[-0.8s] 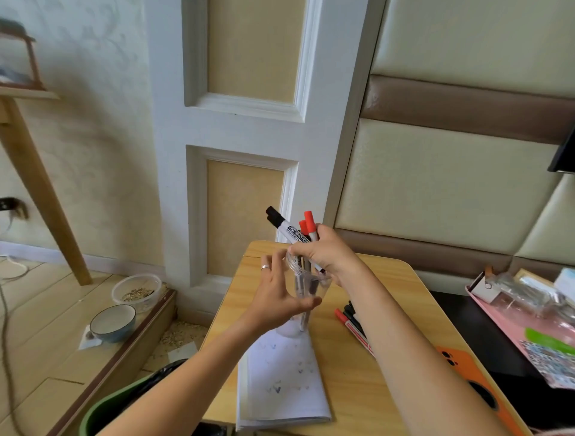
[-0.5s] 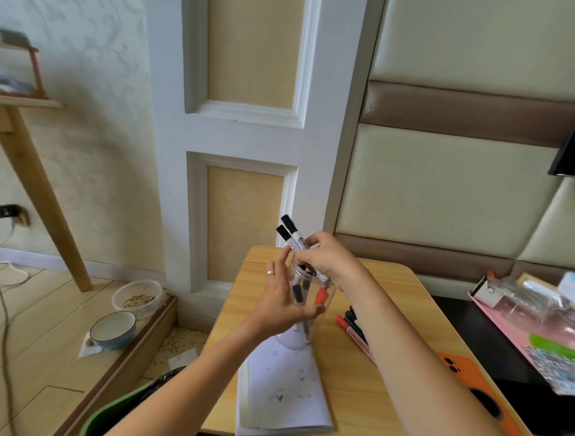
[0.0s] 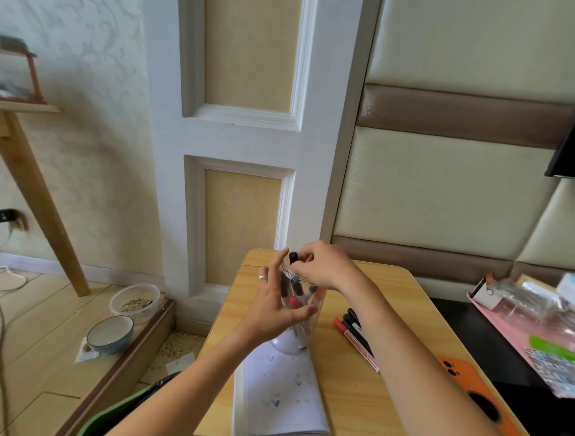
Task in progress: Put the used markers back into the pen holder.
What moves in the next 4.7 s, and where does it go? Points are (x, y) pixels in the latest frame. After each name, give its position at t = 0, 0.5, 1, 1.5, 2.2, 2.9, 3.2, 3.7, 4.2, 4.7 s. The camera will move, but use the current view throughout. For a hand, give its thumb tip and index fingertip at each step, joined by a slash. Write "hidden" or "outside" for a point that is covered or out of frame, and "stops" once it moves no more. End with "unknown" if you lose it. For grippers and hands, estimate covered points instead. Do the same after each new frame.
clear plastic pen holder jar: (296, 307) (314, 308) (323, 306) (317, 307) (307, 303) (292, 298) (298, 300) (297, 299) (294, 293) (296, 287)
bunch of red and black markers: (297, 297) (314, 312) (323, 313) (317, 312) (307, 309) (297, 307) (300, 310) hidden hidden hidden
bunch of red and black markers: (358, 338) (358, 338) (368, 339) (355, 338) (349, 330) (360, 264) (354, 264) (337, 265) (325, 263) (315, 272)
left hand: (317, 306)/(287, 247) (331, 315)/(303, 265) (338, 318)/(310, 265) (331, 317)/(305, 267) (324, 313)/(295, 264) (319, 320)/(309, 265) (320, 323)/(312, 264) (324, 320)/(309, 261) (317, 313)/(299, 257) (315, 311)/(294, 256)
right hand: (294, 261)/(297, 268) (348, 291)/(371, 285) (343, 332)/(380, 320) (343, 335)/(363, 319) (344, 333)/(354, 320) (341, 256)/(354, 243) (341, 251)/(356, 242) (324, 247)/(331, 245) (303, 249)/(310, 251) (317, 238)/(315, 258)

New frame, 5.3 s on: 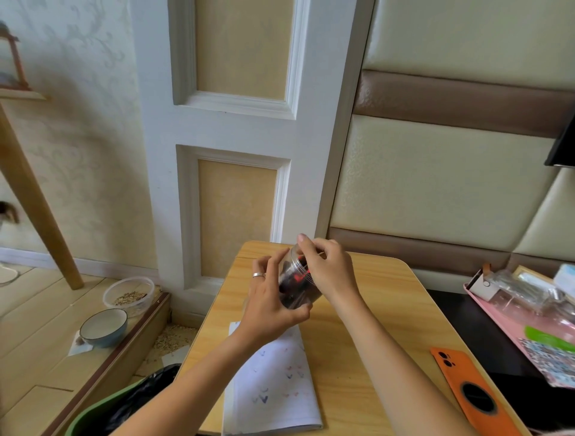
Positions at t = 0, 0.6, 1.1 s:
clear plastic pen holder jar: (291, 283) (281, 280) (267, 288)
bunch of red and black markers: (294, 280) (281, 284) (268, 291)
left hand: (311, 306)/(289, 248) (298, 297)/(272, 246) (284, 299)/(248, 247)
right hand: (302, 237)/(301, 254) (287, 256)/(291, 275) (297, 261)/(294, 253)

